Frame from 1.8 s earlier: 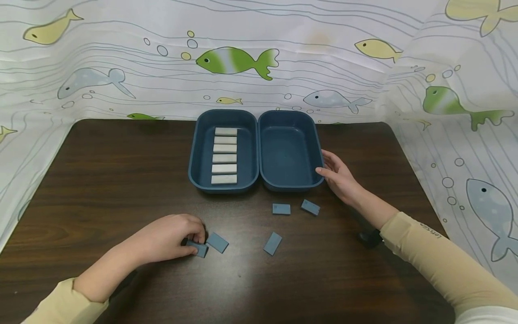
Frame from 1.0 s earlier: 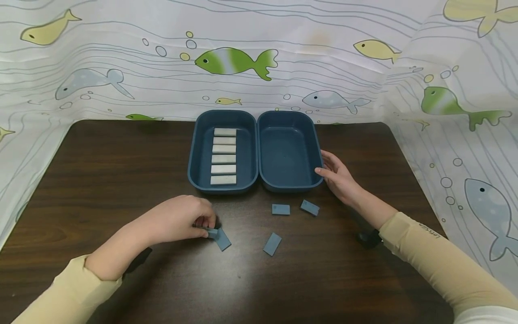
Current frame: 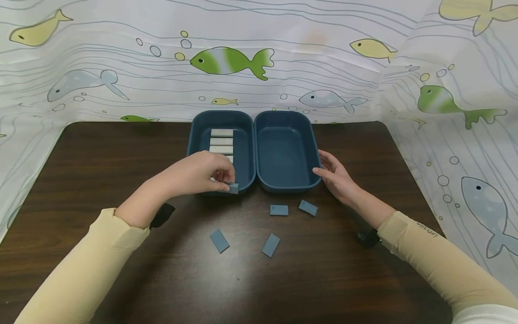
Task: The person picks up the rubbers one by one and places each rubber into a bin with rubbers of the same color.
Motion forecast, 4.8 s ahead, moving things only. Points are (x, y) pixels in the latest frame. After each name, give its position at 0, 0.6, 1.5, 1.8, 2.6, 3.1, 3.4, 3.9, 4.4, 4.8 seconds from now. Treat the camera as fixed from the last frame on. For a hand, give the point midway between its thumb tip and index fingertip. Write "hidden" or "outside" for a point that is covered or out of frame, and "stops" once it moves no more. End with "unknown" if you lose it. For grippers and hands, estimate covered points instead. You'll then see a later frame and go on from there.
blue rectangular rubber: (229, 188) (255, 169) (277, 160) (281, 166) (285, 176) (285, 179) stops
left hand: (224, 189) (251, 169) (276, 159) (280, 164) (285, 174) (284, 177) (285, 178) (283, 178) (282, 178) (284, 171)

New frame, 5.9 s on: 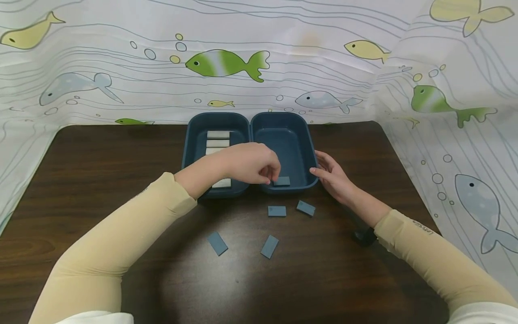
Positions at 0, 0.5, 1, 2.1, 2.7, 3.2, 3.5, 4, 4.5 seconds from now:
left hand: (267, 183) (250, 196) (234, 216) (220, 243) (218, 247) (215, 248) stops

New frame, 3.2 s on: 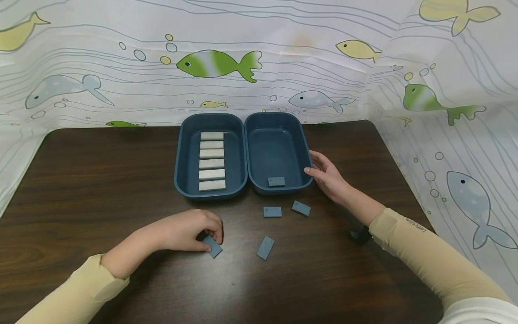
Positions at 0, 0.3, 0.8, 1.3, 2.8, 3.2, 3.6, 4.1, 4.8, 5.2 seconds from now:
blue rectangular rubber: (212, 246) (211, 246) (210, 246) (209, 246) (233, 219) (243, 201) (250, 186) (258, 174) (266, 166) (270, 164)
left hand: (210, 251) (209, 252) (207, 252) (206, 250) (229, 225) (241, 206) (248, 190) (255, 177) (264, 167) (268, 164)

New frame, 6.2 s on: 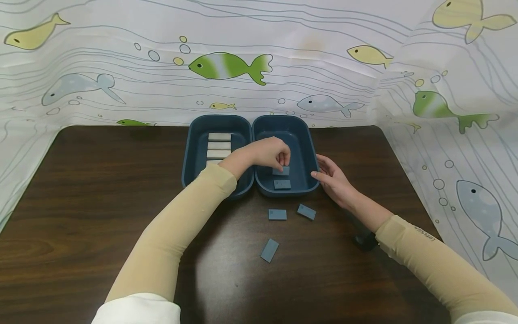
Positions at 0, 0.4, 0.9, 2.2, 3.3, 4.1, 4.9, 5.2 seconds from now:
left hand: (281, 169) (282, 171) (282, 173) (281, 174) (280, 169) (279, 169) (276, 193) (277, 209)

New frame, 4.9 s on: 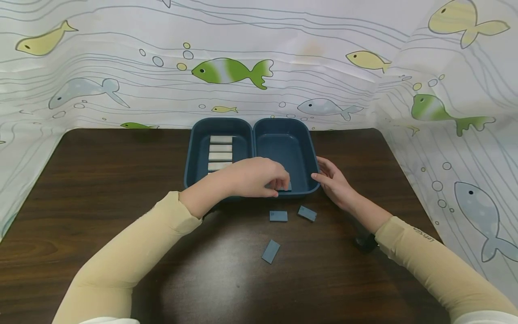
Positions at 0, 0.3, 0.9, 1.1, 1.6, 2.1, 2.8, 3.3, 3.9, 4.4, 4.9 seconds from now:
blue rectangular rubber: (271, 251) (271, 251) (271, 251) (271, 251) (271, 251) (271, 251) (270, 251) (269, 250) (264, 249) (265, 245) (271, 230)
left hand: (278, 195) (279, 211) (282, 233) (281, 239) (277, 249) (275, 256) (272, 257) (271, 256) (263, 255) (262, 250) (268, 233)

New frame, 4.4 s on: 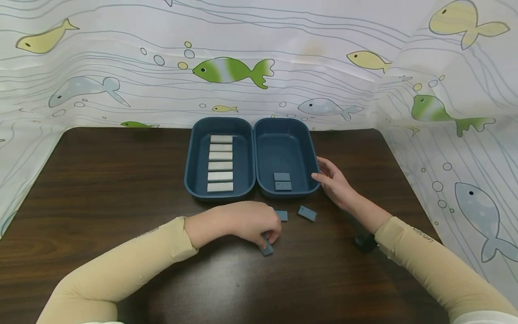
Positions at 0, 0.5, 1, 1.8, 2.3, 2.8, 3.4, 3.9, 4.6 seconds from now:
blue rectangular rubber: (265, 245) (271, 229) (277, 204) (283, 175) (283, 167) stops
left hand: (262, 249) (269, 232) (274, 209) (280, 175) (281, 166) stops

